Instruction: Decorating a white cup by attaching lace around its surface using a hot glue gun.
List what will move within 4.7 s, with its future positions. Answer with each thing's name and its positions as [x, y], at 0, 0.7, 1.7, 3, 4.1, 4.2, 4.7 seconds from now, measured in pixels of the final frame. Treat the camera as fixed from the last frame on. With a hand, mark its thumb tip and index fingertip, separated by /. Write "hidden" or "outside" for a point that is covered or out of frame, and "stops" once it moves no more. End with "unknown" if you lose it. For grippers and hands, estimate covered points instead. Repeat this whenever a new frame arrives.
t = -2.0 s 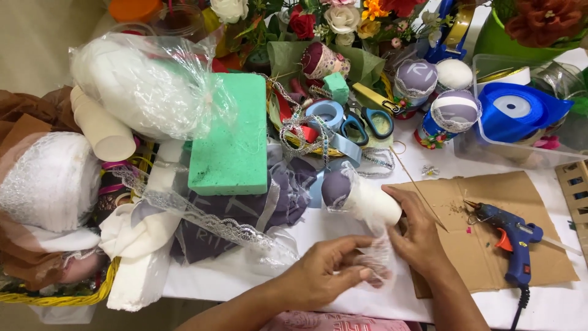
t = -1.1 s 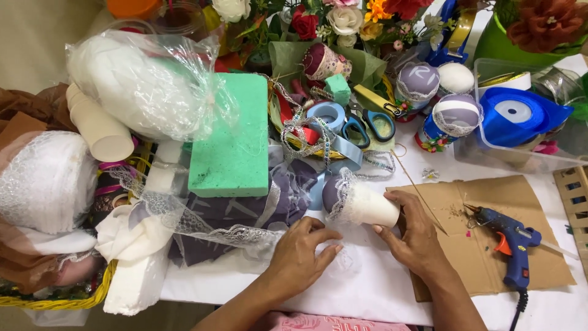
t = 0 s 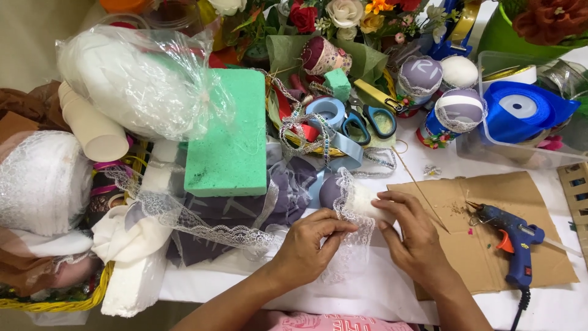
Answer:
white lace strip: [241, 237] [241, 235] [235, 230] stops
left hand: [343, 231]/[357, 225] [345, 221]/[351, 215] [342, 200]/[339, 196] [346, 195]/[337, 189] [343, 187]/[349, 169] [354, 215]/[356, 181] [349, 199]/[346, 188]
right hand: [382, 219]/[375, 204] [374, 210]/[365, 208] [362, 199]/[367, 205] [369, 209]/[362, 199] [365, 210]/[361, 199] stops

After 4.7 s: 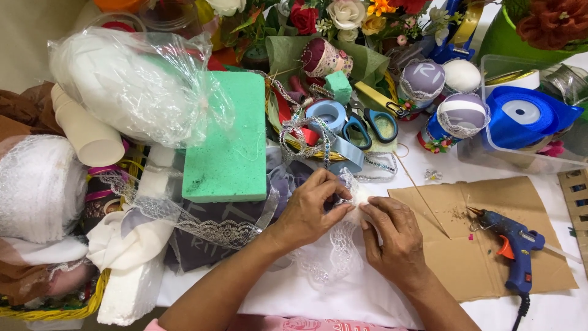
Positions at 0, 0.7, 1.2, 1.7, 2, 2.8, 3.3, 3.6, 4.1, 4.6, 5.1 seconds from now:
blue hot glue gun: [513, 235] [513, 235] [513, 235] [513, 235] [513, 235] [513, 235] [513, 235] [513, 235] [517, 237] [550, 242] [451, 225]
left hand: [351, 206]/[348, 195] [349, 195]/[343, 194] [349, 199]/[347, 183] [348, 195]/[338, 196] [346, 194]/[338, 189] [350, 201]/[347, 193] [349, 206]/[346, 194] [346, 204]/[345, 199] stops
right hand: [366, 218]/[363, 205] [366, 216]/[360, 202] [364, 214]/[360, 199] [366, 215]/[360, 200] [366, 214]/[360, 199] [368, 215]/[365, 199] [368, 214]/[364, 196] [369, 217]/[367, 197] [516, 278]/[528, 270] [543, 278]/[548, 267] [450, 248]/[455, 231]

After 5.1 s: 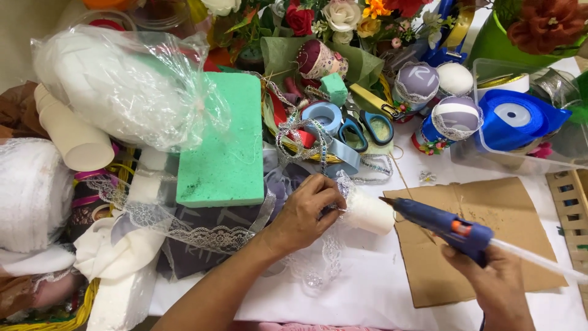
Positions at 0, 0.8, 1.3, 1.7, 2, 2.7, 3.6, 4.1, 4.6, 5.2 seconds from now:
blue hot glue gun: [446, 227] [408, 227] [408, 224] [401, 226] [400, 225] [403, 221] [432, 229] [411, 230] [416, 229] [413, 237]
right hand: [445, 250]/[449, 233] [409, 242]/[415, 245] [408, 239]/[414, 240] [401, 241]/[414, 245] [402, 241]/[423, 250] [401, 238]/[407, 239] [430, 249]/[443, 259] [413, 249]/[421, 258] [416, 247]/[422, 243] [414, 256]/[426, 259]

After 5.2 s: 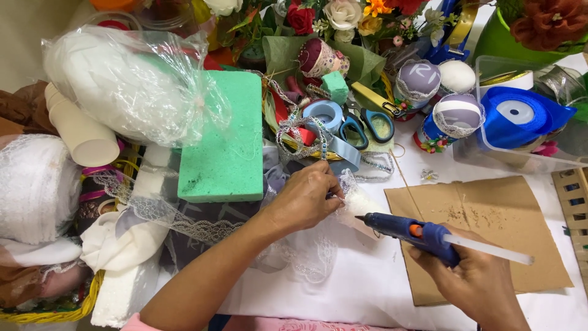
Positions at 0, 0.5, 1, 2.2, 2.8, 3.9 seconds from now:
blue hot glue gun: [414, 234] [412, 226] [413, 224] [404, 214] [401, 196] [404, 182]
left hand: [341, 202]/[338, 200] [338, 200]/[337, 201] [343, 197]/[338, 202] [340, 196]/[340, 182] [339, 197]/[342, 187] [338, 195]/[343, 186]
right hand: [415, 253]/[427, 256] [413, 246]/[423, 246] [413, 245]/[425, 246] [402, 234]/[429, 252] [403, 215]/[401, 210] [407, 198]/[413, 209]

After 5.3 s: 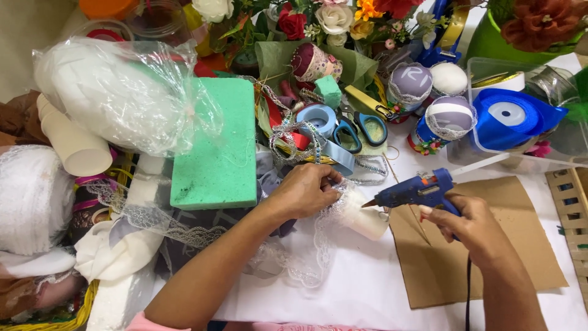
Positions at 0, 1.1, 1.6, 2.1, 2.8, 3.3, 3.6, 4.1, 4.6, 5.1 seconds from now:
white cup with purple ball top: [353, 211] [355, 215] [350, 228] [347, 233] [346, 235] [349, 236] [349, 236] [352, 235] [352, 235] [356, 228]
white lace strip: [213, 239] [223, 240] stops
blue hot glue gun: [420, 191] [541, 246] [440, 244] [404, 244] [400, 240] [398, 235] [401, 236] [411, 233] [411, 216] [477, 218]
left hand: [334, 193]/[340, 183] [343, 193]/[336, 190] [331, 229]/[332, 215] [324, 231]/[328, 228] [332, 232]/[328, 223] [332, 229]/[329, 222] [331, 226]/[330, 221] [333, 221]/[328, 219] [332, 217]/[330, 217] [336, 209]/[337, 192]
right hand: [424, 209]/[431, 219] [511, 251]/[535, 250] [432, 257]/[437, 258] [402, 258]/[420, 263] [402, 254]/[410, 257] [397, 250]/[409, 252] [402, 252]/[407, 248] [409, 252]/[422, 259] [414, 230]/[419, 243] [468, 230]/[464, 234]

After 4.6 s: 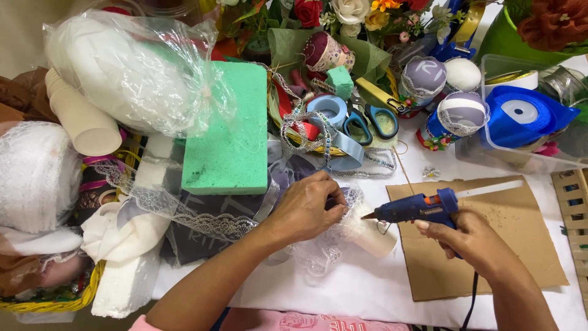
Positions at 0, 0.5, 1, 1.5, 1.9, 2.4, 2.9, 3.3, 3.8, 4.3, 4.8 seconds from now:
white cup with purple ball top: [360, 225] [365, 219] [364, 218] [364, 218] [376, 203] [368, 206] [360, 209] [362, 209] [359, 209] stops
white lace strip: [235, 227] [234, 226] [235, 225] [235, 225] [238, 229] [245, 243] [239, 236] stops
blue hot glue gun: [420, 209] [485, 213] [513, 225] [507, 227] stops
left hand: [342, 206]/[339, 207] [347, 198]/[348, 182] [340, 229]/[340, 187] [329, 220]/[322, 181] [329, 231]/[314, 188] [363, 292]/[380, 297] [339, 249]/[318, 261] [323, 247]/[312, 252] [345, 247]/[332, 224] [336, 249]/[337, 226] [330, 248]/[331, 224]
right hand: [422, 223]/[426, 237] [475, 225]/[470, 229] [512, 234]/[512, 234] [379, 259]/[398, 218] [392, 227]/[394, 200] [386, 226]/[373, 204] [377, 227]/[370, 204] [382, 223]/[374, 203] [377, 227]/[373, 203] stops

